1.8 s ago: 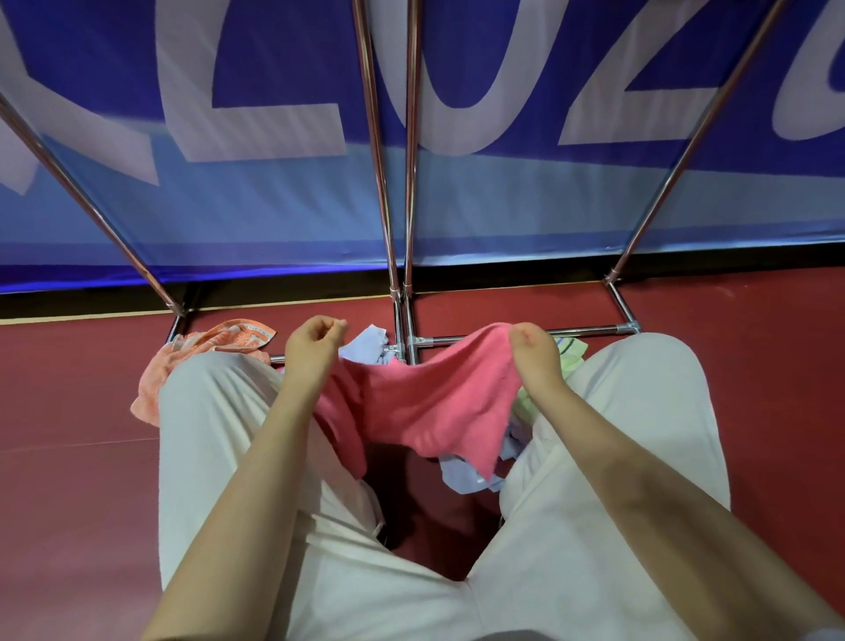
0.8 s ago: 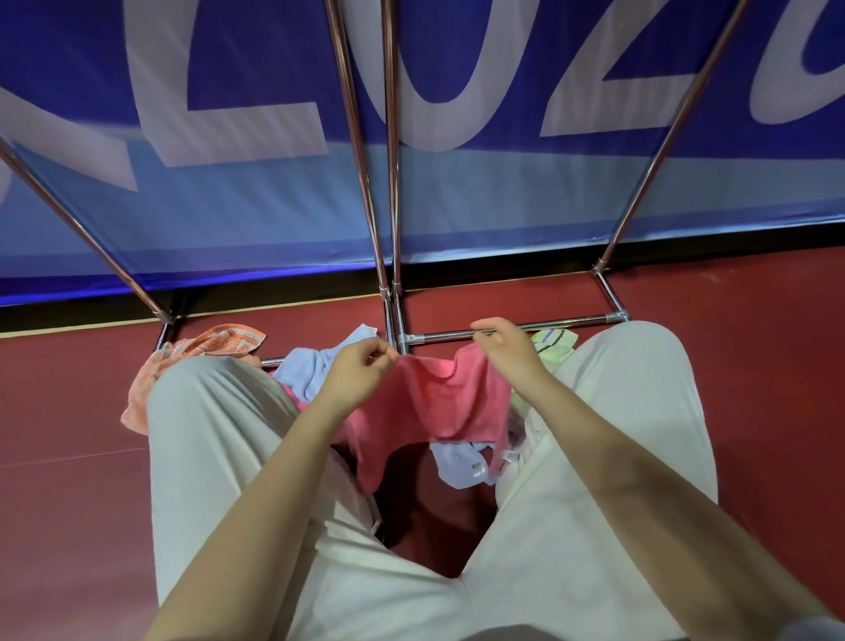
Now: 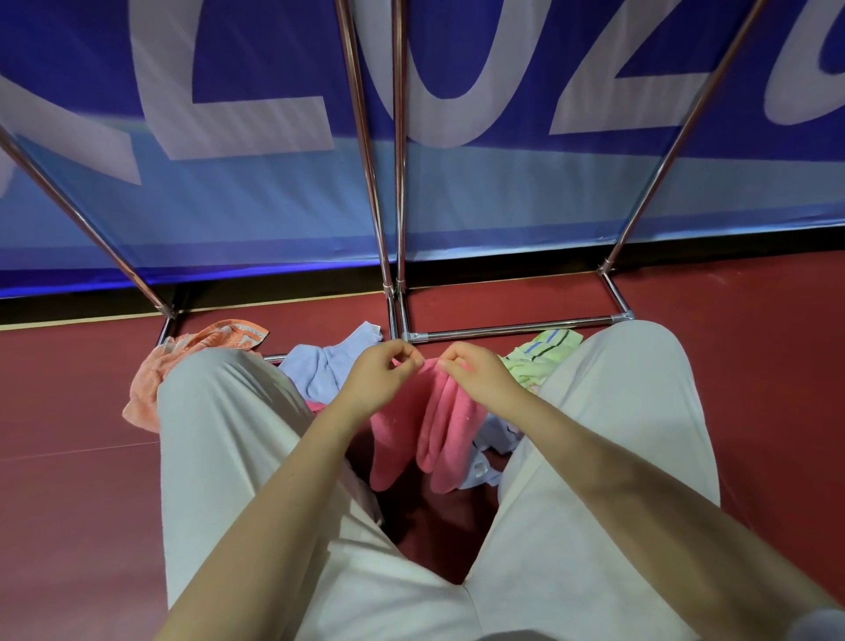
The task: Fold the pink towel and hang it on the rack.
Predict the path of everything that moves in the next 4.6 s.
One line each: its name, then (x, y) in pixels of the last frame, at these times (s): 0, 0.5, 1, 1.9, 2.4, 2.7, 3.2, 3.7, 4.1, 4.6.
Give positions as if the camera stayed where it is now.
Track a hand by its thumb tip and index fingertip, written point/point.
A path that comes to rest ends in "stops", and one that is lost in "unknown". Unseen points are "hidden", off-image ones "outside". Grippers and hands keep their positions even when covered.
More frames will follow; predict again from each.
pink towel: (425, 416) (427, 408) (432, 422) (456, 371) (428, 388) (429, 381) (422, 394) (425, 385) (431, 387) (448, 395)
left hand: (416, 359)/(422, 365) (415, 362)/(418, 370) (428, 364)/(425, 377) (366, 356)/(365, 367) (361, 326)/(361, 317) (395, 316)/(403, 317) (403, 328)/(419, 322) (409, 333)/(423, 328) (410, 333)/(426, 334) (437, 336)/(452, 334)
right hand: (442, 363)/(441, 370) (455, 356)/(445, 353) (452, 353)/(448, 359) (555, 317)/(543, 316) (519, 325)/(514, 318) (459, 319)/(458, 319) (419, 334)/(409, 325) (429, 322)/(434, 331) (430, 319)/(433, 327) (448, 328)/(455, 337)

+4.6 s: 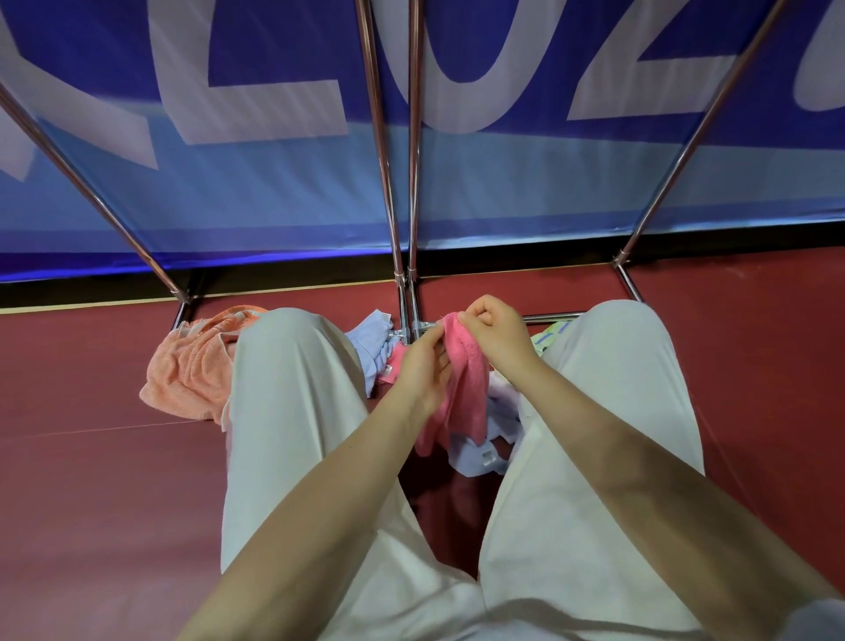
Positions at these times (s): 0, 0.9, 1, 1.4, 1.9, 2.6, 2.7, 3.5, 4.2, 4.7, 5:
pink towel: (459, 381) (471, 362) (455, 364) (401, 383) (377, 365) (401, 368) (403, 368) (434, 362) (447, 354) (440, 358) (432, 360)
left hand: (450, 322)/(464, 321) (450, 287)/(461, 299) (428, 285)/(443, 293) (321, 290)/(335, 293) (299, 281)/(310, 284) (308, 289)/(323, 285) (304, 294)/(317, 294) (312, 311)/(324, 317) (402, 304)/(417, 306) (416, 309)/(428, 309) (408, 312)/(424, 314)
right hand: (461, 315)/(467, 324) (481, 348)/(499, 355) (473, 356)/(499, 362) (441, 384)/(463, 403) (462, 384)/(482, 385) (515, 350)/(516, 354) (517, 336)/(519, 341) (547, 307)/(548, 321) (486, 310)/(480, 323) (450, 298)/(437, 293) (448, 308)/(427, 297)

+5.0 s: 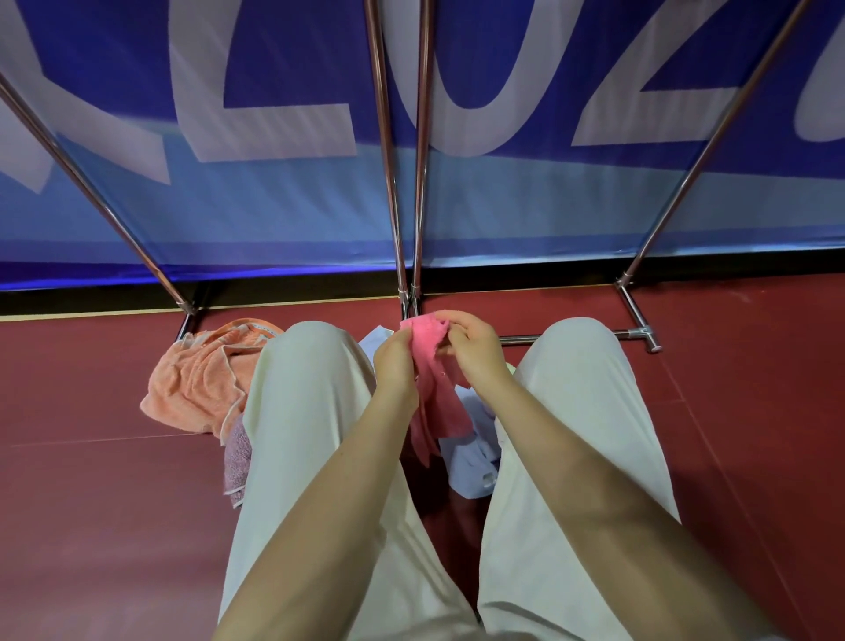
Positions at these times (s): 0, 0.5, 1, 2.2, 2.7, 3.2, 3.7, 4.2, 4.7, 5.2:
pink towel: (434, 381) (437, 400) (431, 400) (420, 371) (440, 393) (452, 395) (439, 383) (448, 369) (458, 389) (440, 388)
left hand: (412, 333)/(428, 334) (410, 347)/(425, 352) (413, 343)/(434, 342) (387, 313)/(401, 321) (414, 325)/(424, 331) (443, 337)/(452, 345) (408, 320)/(421, 327) (387, 312)/(404, 312) (408, 329)/(423, 333) (418, 328)/(440, 330)
right hand: (452, 329)/(431, 319) (449, 341)/(440, 342) (429, 340)/(427, 352) (441, 368)/(463, 378) (481, 356)/(486, 320) (496, 372)/(495, 375) (490, 350)/(498, 357) (507, 314)/(512, 338) (497, 330)/(515, 349) (440, 329)/(430, 340)

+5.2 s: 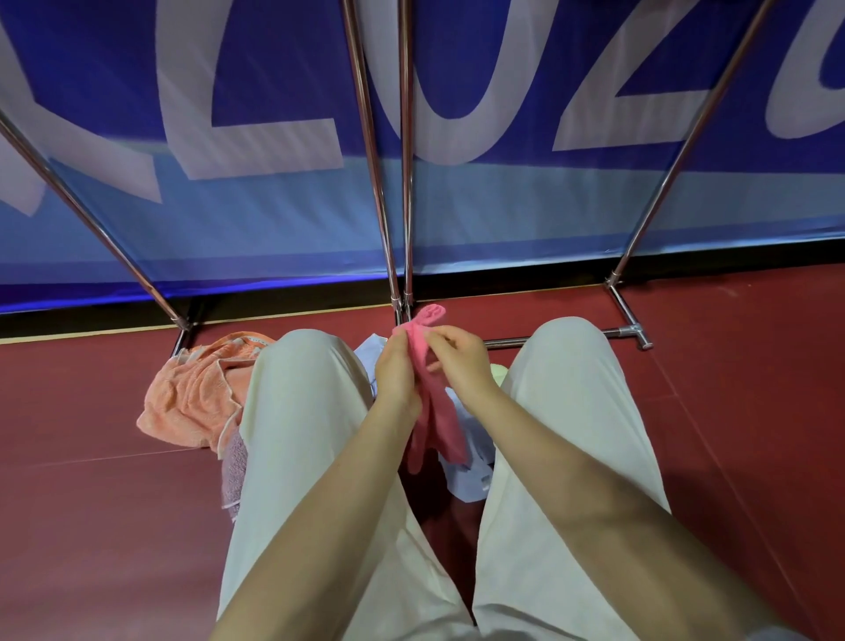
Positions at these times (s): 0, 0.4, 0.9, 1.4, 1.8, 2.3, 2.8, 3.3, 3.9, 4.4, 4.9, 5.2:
pink towel: (430, 390) (428, 389) (446, 407) (454, 398) (421, 361) (391, 343) (416, 318) outside outside outside outside outside
left hand: (407, 333)/(428, 333) (413, 331)/(432, 332) (411, 332)/(443, 344) (437, 335)/(451, 336) (398, 298)/(409, 294) (344, 287)/(356, 282) (345, 241)/(359, 252) outside outside outside outside outside
right hand: (428, 332)/(419, 343) (430, 336)/(436, 313) (447, 346)/(451, 349) (457, 350)/(459, 339) (425, 381)/(430, 375) (421, 378)/(425, 378) (450, 328)/(457, 334) (515, 33)/(507, 28) outside outside outside outside

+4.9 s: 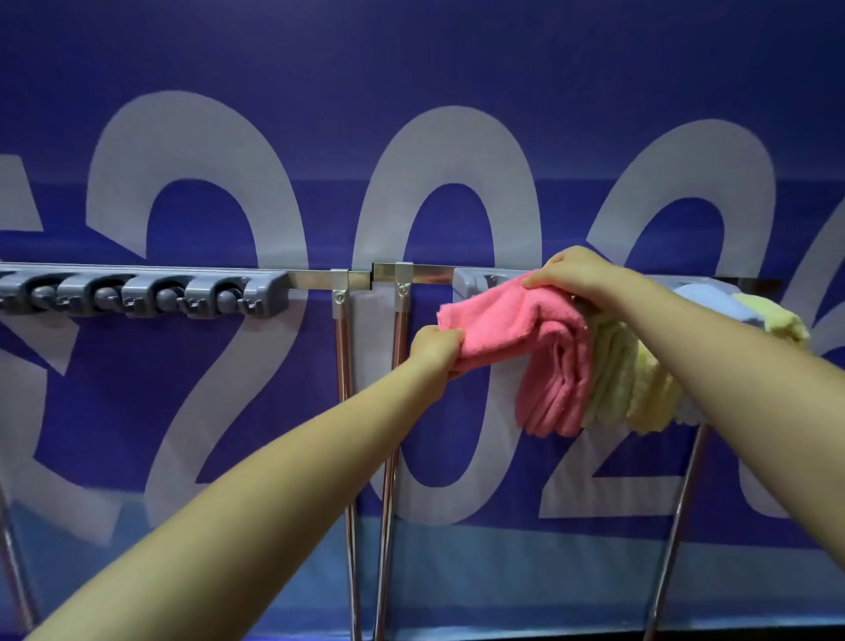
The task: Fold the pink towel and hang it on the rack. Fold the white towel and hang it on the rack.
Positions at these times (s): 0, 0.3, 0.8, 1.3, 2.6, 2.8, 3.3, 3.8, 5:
pink towel: (531, 330) (553, 347) (524, 341) (536, 354) (522, 475) stops
left hand: (458, 339)/(463, 338) (516, 379)/(526, 369) (472, 390)/(480, 384) (508, 349)/(522, 353) outside outside outside outside outside
right hand: (521, 284)/(545, 288) (528, 284)/(543, 286) (514, 284)/(510, 280) (536, 288)/(546, 302) outside outside outside outside outside

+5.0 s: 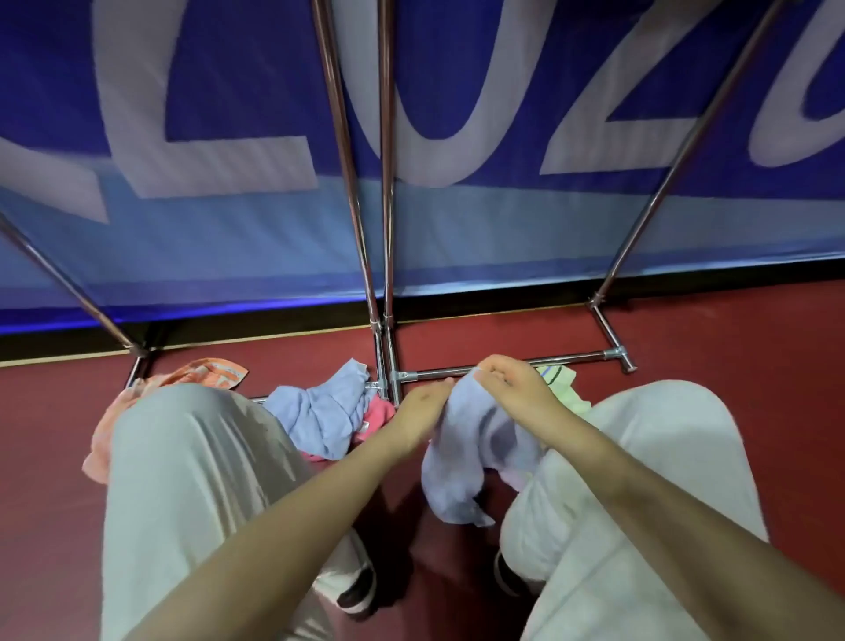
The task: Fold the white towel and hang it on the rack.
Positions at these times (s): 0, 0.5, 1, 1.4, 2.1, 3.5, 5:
bluish-white towel: (469, 443) (407, 482) (423, 431) (423, 454) (423, 494) (448, 455) (429, 496)
left hand: (453, 384)/(459, 406) (342, 381)/(339, 409) (335, 376)/(342, 400) (407, 385)/(417, 386) (406, 418)/(392, 440) (382, 433)/(382, 440) (413, 420)/(409, 437)
right hand: (477, 373)/(479, 385) (449, 429)/(479, 451) (497, 388)/(502, 400) (467, 391)/(455, 383) (459, 416)/(466, 434) (555, 388)/(556, 412) (445, 416)/(451, 431)

